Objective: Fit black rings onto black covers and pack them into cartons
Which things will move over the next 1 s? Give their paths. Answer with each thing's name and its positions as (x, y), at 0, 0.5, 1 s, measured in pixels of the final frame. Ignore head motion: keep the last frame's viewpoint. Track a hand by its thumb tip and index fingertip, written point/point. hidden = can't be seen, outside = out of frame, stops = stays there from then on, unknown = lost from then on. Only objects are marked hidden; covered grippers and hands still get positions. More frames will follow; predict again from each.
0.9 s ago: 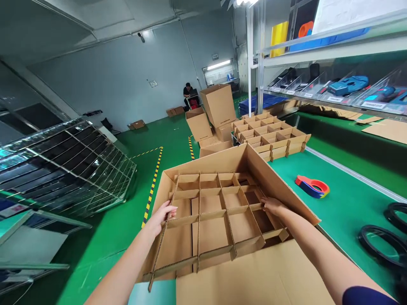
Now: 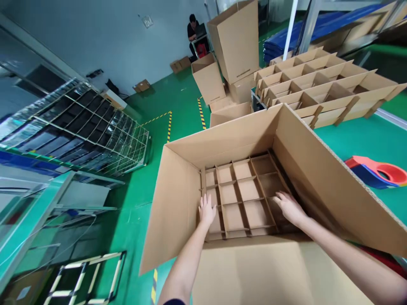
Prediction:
left hand: (213, 206)/(209, 195) (203, 207)/(200, 195) (205, 207)/(201, 195)
right hand: (283, 204)/(273, 201) (290, 259)/(282, 253) (282, 248)/(283, 249)

